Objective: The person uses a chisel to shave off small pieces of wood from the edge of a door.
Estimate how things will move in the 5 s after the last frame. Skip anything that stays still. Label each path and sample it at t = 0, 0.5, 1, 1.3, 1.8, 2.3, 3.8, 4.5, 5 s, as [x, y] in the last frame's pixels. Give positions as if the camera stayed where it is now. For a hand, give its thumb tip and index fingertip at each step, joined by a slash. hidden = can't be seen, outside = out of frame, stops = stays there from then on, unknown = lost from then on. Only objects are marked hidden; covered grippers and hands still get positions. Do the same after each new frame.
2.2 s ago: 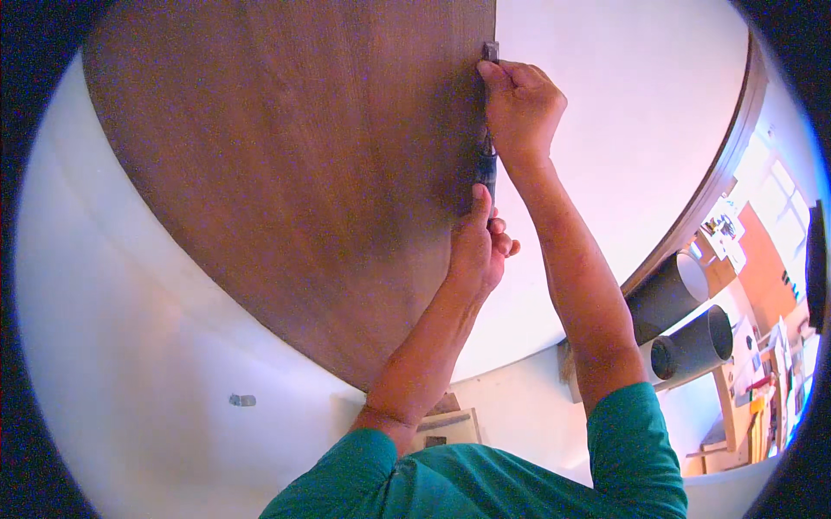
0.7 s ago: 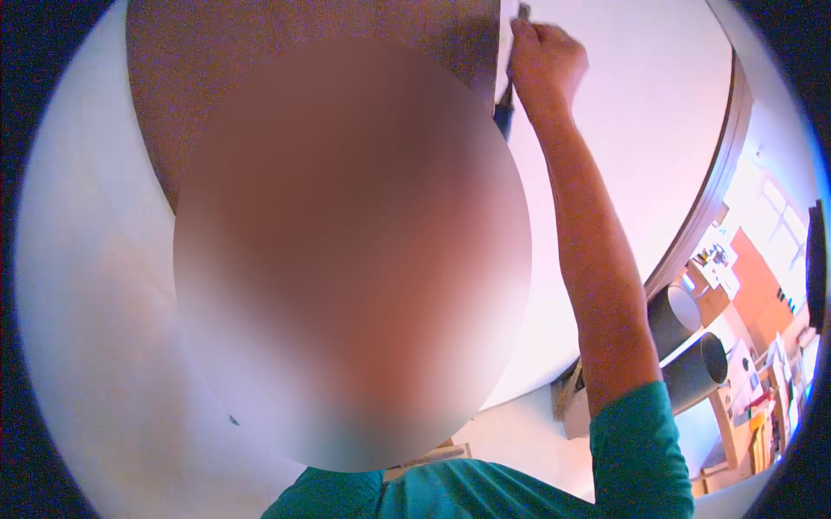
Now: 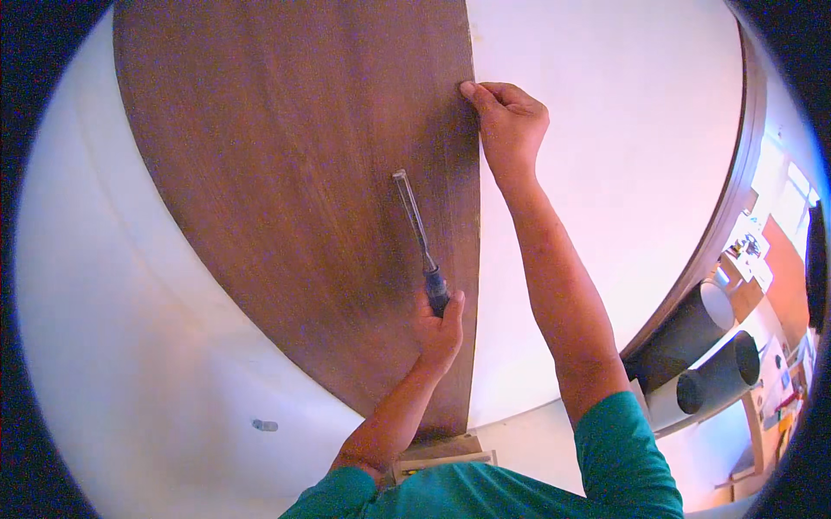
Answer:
chisel with dark blue handle: [425, 250] [410, 253] [413, 256] [422, 257] [429, 259] [428, 263] [449, 285] [449, 280] [451, 278]
left hand: [458, 293]/[442, 283] [437, 299]/[414, 285] [440, 306]/[404, 279] [444, 305]/[413, 276] [447, 304]/[417, 277] [441, 303]/[419, 280] [453, 308]/[444, 312] [450, 302]/[440, 305] [463, 300]/[454, 296]
right hand: [469, 87]/[476, 93] [464, 111]/[490, 80] [473, 168]/[508, 119] [465, 214]/[485, 166] [464, 259]/[472, 215] [465, 281]/[471, 244] [445, 246]/[451, 237] [448, 239]/[452, 232] [451, 237]/[455, 229]

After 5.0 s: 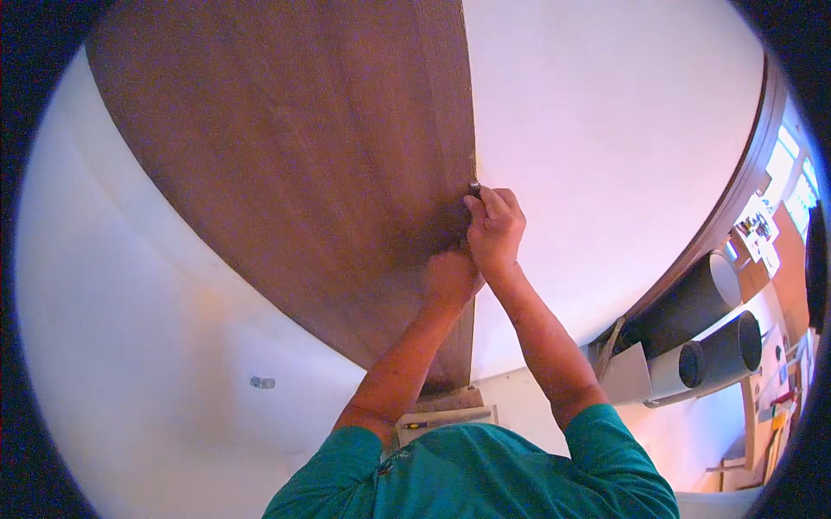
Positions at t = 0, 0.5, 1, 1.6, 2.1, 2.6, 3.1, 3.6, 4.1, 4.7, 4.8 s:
chisel with dark blue handle: [471, 240] [476, 219] [475, 207] [478, 178] [483, 143] [483, 141] [486, 35] [478, 39] outside [413, 286] [404, 305]
left hand: [482, 262]/[472, 257] [480, 247]/[465, 247] [483, 238]/[471, 239] [492, 208]/[476, 211] [504, 163]/[481, 176] [505, 162]/[481, 173] [508, 49]/[488, 65] [506, 58]/[482, 71] outside [452, 296]/[437, 306] [428, 315]/[423, 322]
right hand: [474, 198]/[478, 189] [474, 180]/[480, 175] [474, 157]/[480, 148] [472, 119]/[477, 112] [475, 73]/[482, 68] [479, 69]/[486, 71] outside outside outside outside outside

